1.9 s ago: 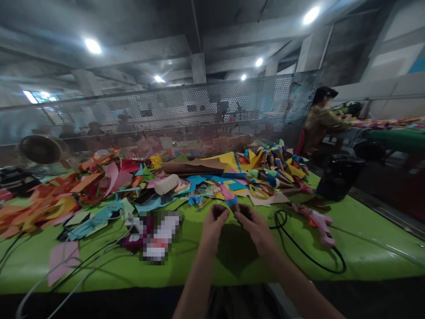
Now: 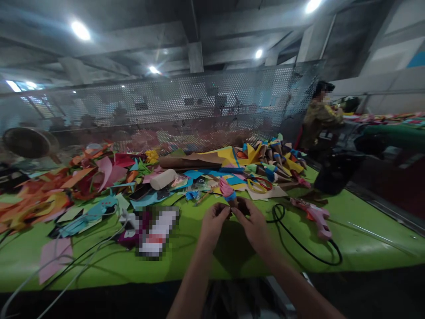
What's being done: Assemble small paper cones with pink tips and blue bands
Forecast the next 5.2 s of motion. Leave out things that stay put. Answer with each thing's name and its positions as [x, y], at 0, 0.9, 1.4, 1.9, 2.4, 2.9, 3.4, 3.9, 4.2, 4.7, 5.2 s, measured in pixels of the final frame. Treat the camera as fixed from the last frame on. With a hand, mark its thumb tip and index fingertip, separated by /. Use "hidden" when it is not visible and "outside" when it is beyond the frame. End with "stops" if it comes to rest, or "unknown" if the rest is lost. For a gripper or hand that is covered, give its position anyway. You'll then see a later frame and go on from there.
paper cone with pink tip and blue band: [230, 195] [232, 193] [230, 194] [230, 195] [234, 194] [229, 197] [219, 194] stops
left hand: [232, 207]/[230, 211] [232, 207]/[230, 210] [234, 209]/[229, 210] [235, 210]/[229, 211] [230, 210]/[226, 211] [231, 205]/[232, 202] [226, 202]/[230, 203] [226, 203]/[229, 204] [224, 203]/[228, 202] [223, 202]/[227, 203] [223, 203]/[228, 206]
right hand: [234, 208]/[234, 201] [234, 206]/[233, 199] [234, 207]/[233, 200] [233, 209]/[233, 200] [233, 211]/[233, 203] [230, 212]/[233, 200] [230, 222]/[227, 213] [229, 222]/[224, 212] [229, 221]/[225, 210] stops

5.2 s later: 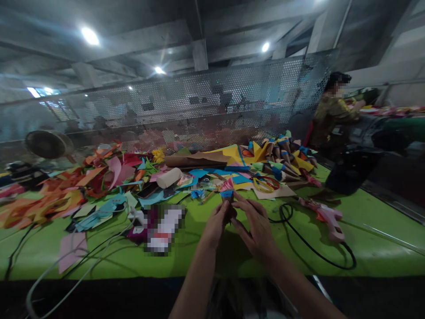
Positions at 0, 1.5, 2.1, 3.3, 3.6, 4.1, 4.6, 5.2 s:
left hand: [228, 201]/[234, 204] [234, 204]/[236, 203] [235, 205]/[235, 203] [236, 206]/[230, 210] [236, 207]/[226, 212] [236, 204]/[230, 208] [236, 203]/[231, 208] [235, 202]/[234, 207]

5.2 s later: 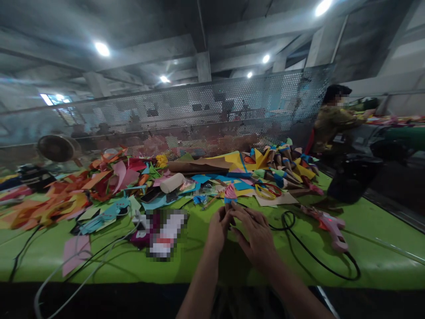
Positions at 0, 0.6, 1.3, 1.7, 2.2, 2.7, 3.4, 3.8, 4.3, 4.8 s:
left hand: [237, 209]/[236, 213] [232, 206]/[234, 212] [224, 203]/[232, 209] [222, 203]/[231, 206] [220, 203]/[231, 207] [222, 203]/[235, 210] [229, 205]/[231, 205] [237, 212]/[232, 206] [238, 211]/[232, 207] [233, 208]/[234, 212]
right hand: [235, 227]/[230, 214] [235, 227]/[232, 212] [234, 228]/[230, 214] [234, 228]/[230, 214] [234, 229]/[231, 213] [253, 188]/[251, 185] [243, 183]/[242, 179] [245, 185]/[244, 182] [248, 184]/[244, 179] [249, 184]/[246, 181]

